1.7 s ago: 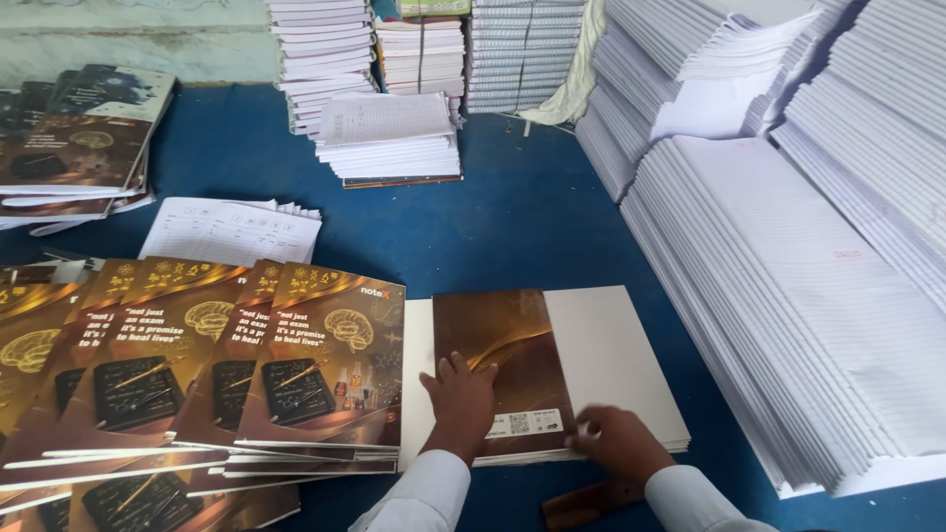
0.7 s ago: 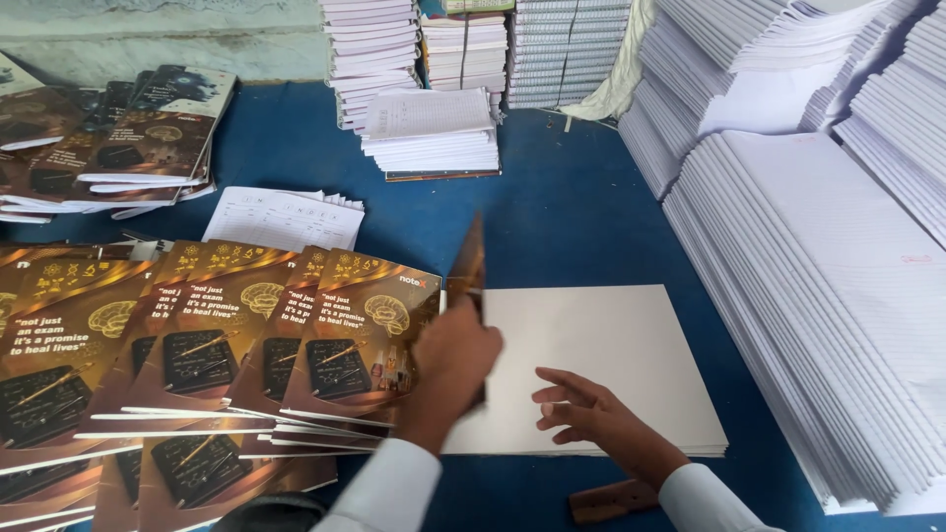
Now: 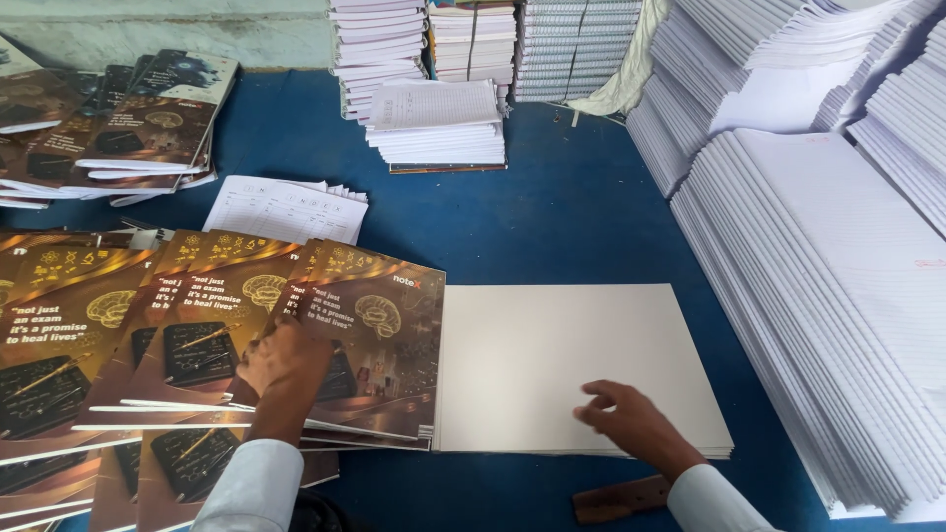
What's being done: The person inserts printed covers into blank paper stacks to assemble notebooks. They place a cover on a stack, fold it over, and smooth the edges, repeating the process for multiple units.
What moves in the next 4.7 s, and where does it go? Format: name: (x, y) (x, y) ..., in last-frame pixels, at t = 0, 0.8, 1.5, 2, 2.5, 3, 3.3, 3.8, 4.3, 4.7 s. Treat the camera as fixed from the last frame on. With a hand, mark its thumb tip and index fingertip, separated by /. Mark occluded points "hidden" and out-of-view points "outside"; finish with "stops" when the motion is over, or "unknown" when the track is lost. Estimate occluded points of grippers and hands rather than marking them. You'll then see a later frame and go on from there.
brown printed notebook cover: (370, 343) (378, 344) (241, 332) (148, 337) (157, 331) (233, 337) (261, 341) (296, 341) (339, 348) (367, 355)
bunch of folded brown covers: (355, 349) (366, 348) (229, 336) (133, 341) (127, 337) (122, 338) (130, 333) (157, 334) (176, 336) (191, 337)
left hand: (324, 337)/(284, 322) (360, 346)/(283, 328) (202, 344)/(155, 320) (92, 345)/(26, 341) (85, 327)/(46, 282) (188, 334)/(207, 286) (288, 343)/(277, 309) (326, 344)/(309, 308) (386, 368)/(408, 351) (450, 361)/(439, 359)
right hand: (577, 409)/(588, 391) (610, 413)/(642, 397) (612, 417)/(644, 395) (610, 417)/(642, 393) (610, 419)/(644, 394) (610, 418)/(643, 393) (610, 416)/(643, 390) (610, 411)/(642, 390) (626, 403)/(659, 386) (609, 394)/(669, 379)

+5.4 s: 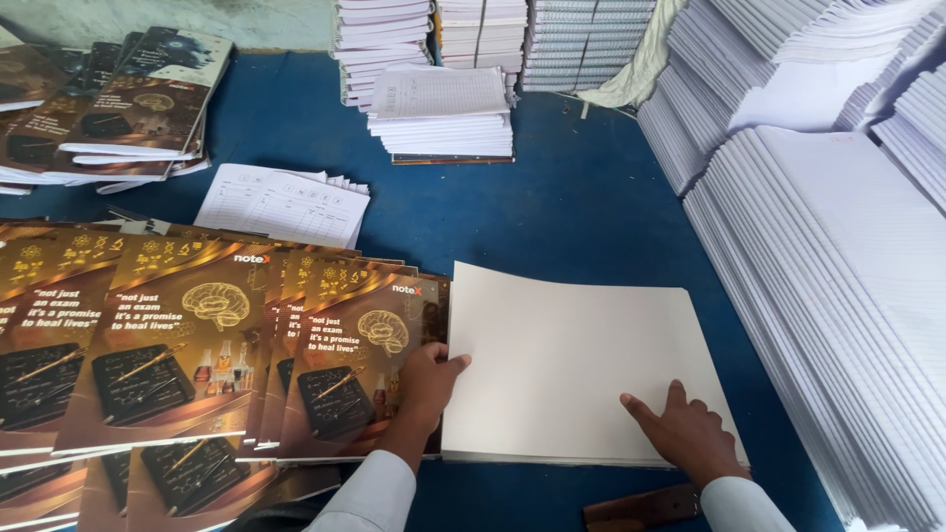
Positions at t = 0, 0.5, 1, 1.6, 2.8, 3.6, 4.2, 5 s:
left hand: (468, 357)/(459, 358) (468, 359)/(466, 365) (457, 358)/(444, 346) (471, 357)/(449, 344) (467, 353)/(453, 354) (450, 379)/(444, 374) (475, 375)/(478, 387) (466, 366)/(460, 360)
right hand: (621, 401)/(677, 389) (699, 379)/(746, 393) (683, 396)/(717, 418) (674, 393)/(715, 403) (728, 374)/(729, 394) (726, 384)/(729, 401) (709, 395)/(728, 408) (736, 365)/(743, 371)

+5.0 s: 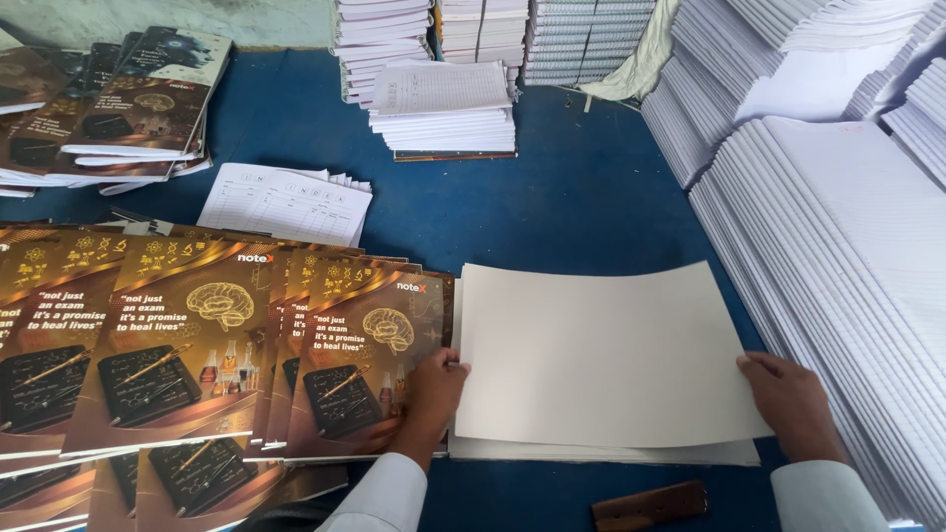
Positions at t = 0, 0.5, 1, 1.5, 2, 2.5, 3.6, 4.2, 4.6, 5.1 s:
brown printed notebook cover: (599, 358) (580, 352) (566, 346) (546, 356) stops
dark wooden creasing block: (649, 505) (649, 505) (649, 505) (649, 505) (649, 505) (649, 505) (649, 505) (629, 512) (614, 455) (598, 388)
left hand: (469, 366)/(462, 360) (486, 373)/(476, 344) (480, 370)/(473, 341) (477, 366)/(475, 355) (481, 368)/(475, 357) (477, 369)/(475, 356) (496, 380)/(499, 367) (531, 408)/(508, 370) (530, 374)/(535, 341) (525, 378)/(528, 352)
right hand: (742, 364)/(749, 370) (611, 340)/(613, 333) (577, 342)/(586, 310) (538, 354)/(570, 305) (528, 356)/(564, 309) (525, 357)/(562, 313) (531, 358)/(563, 320) (629, 506)/(628, 490) (611, 468)/(572, 446) (609, 391)/(585, 363)

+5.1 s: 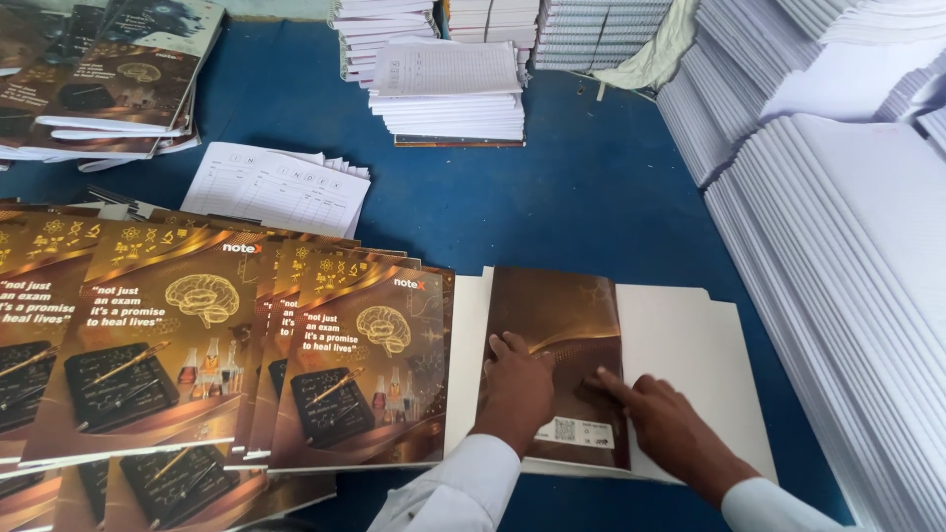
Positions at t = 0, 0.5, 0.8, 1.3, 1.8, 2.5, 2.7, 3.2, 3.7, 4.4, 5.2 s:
brown printed notebook cover: (554, 364) (552, 367) (555, 367) (557, 364) (557, 366) (559, 363) (545, 353) (486, 298) (373, 342) (370, 356) (370, 356)
brown printed notebook cover: (665, 362) (665, 362) (665, 362) (665, 362) (665, 362) (665, 362) (665, 362) (665, 362) (665, 362) (607, 368) (623, 360)
dark wooden creasing block: (613, 399) (608, 294) (612, 298) (615, 414) (618, 486) (621, 514) stops
left hand: (538, 387)/(541, 359) (535, 397)/(539, 353) (534, 394)/(544, 351) (539, 380)/(543, 355) (539, 390)/(548, 355) (597, 409)/(558, 365) (635, 389)/(560, 343) (493, 338)/(475, 340) (305, 354)/(297, 351) (454, 358)/(431, 335) (497, 363)/(493, 359)
right hand: (627, 405)/(601, 374) (624, 302)/(608, 266) (625, 303)/(613, 271) (636, 424)/(604, 396) (641, 509)/(604, 476) (629, 402)/(620, 410) (645, 380)/(611, 386) (636, 404)/(646, 411) (695, 428)/(764, 440) (760, 406)/(764, 404) (676, 350)/(659, 341)

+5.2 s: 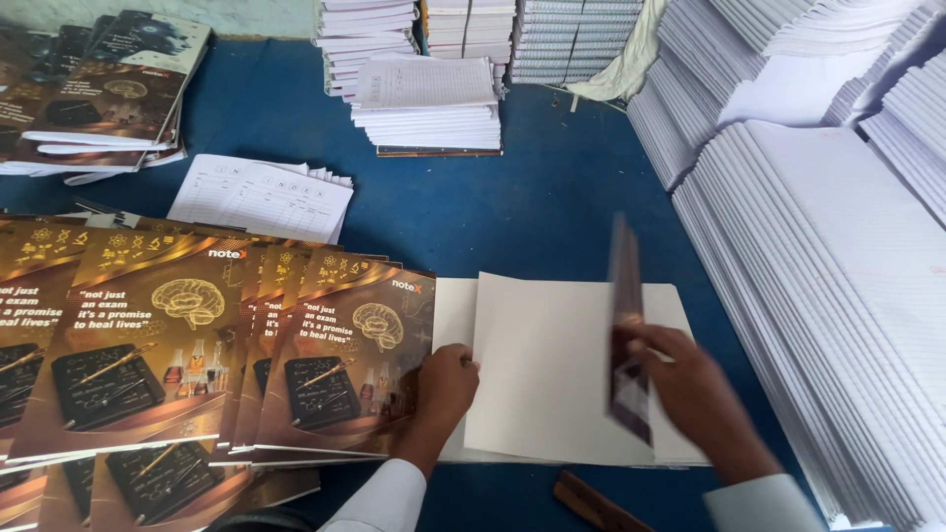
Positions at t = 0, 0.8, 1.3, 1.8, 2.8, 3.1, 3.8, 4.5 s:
brown printed notebook cover: (591, 355) (517, 353) (500, 361) (497, 363) (515, 358) (526, 369) (532, 373) (530, 350)
dark wooden creasing block: (599, 504) (599, 504) (599, 504) (599, 504) (599, 504) (599, 504) (583, 434) (600, 352)
left hand: (476, 363)/(472, 360) (467, 371)/(472, 358) (479, 373)/(473, 363) (478, 374)/(475, 368) (514, 410)/(502, 375) (516, 389)/(505, 364) (512, 377)/(520, 344) (516, 389)/(535, 351)
right hand: (640, 344)/(626, 337) (554, 379)/(590, 309) (527, 381)/(563, 318) (525, 384)/(561, 323) (550, 363)/(569, 338) (594, 431)/(610, 431) (597, 453)/(575, 428) (614, 357)/(605, 334)

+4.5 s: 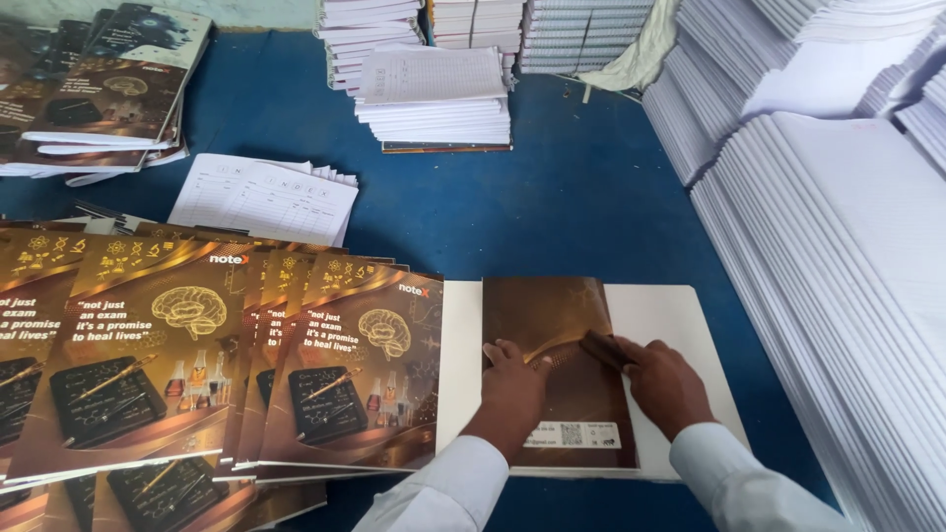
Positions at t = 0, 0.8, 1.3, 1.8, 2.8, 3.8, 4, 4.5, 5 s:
brown printed notebook cover: (553, 369) (553, 371) (554, 372) (548, 372) (533, 371) (379, 354) (368, 366) (358, 365) (358, 365)
cover sheet with white inside: (665, 325) (665, 325) (665, 325) (665, 325) (665, 325) (665, 325) (665, 325) (665, 325) (584, 371)
dark wooden creasing block: (613, 356) (600, 295) (612, 400) (615, 469) (633, 500) stops
left hand: (528, 396)/(547, 356) (526, 393)/(543, 356) (538, 376)/(544, 357) (536, 378)/(544, 359) (614, 381)/(544, 350) (342, 333)/(323, 323) (317, 350)/(288, 307) (444, 371)/(436, 343) (471, 356)/(466, 353)
right hand: (631, 364)/(620, 340) (608, 296)/(605, 275) (626, 410)/(617, 399) (641, 490)/(621, 466) (603, 404)/(597, 386) (658, 408)/(697, 406) (672, 408)/(726, 419) (678, 400)/(728, 417) (682, 395)/(731, 415)

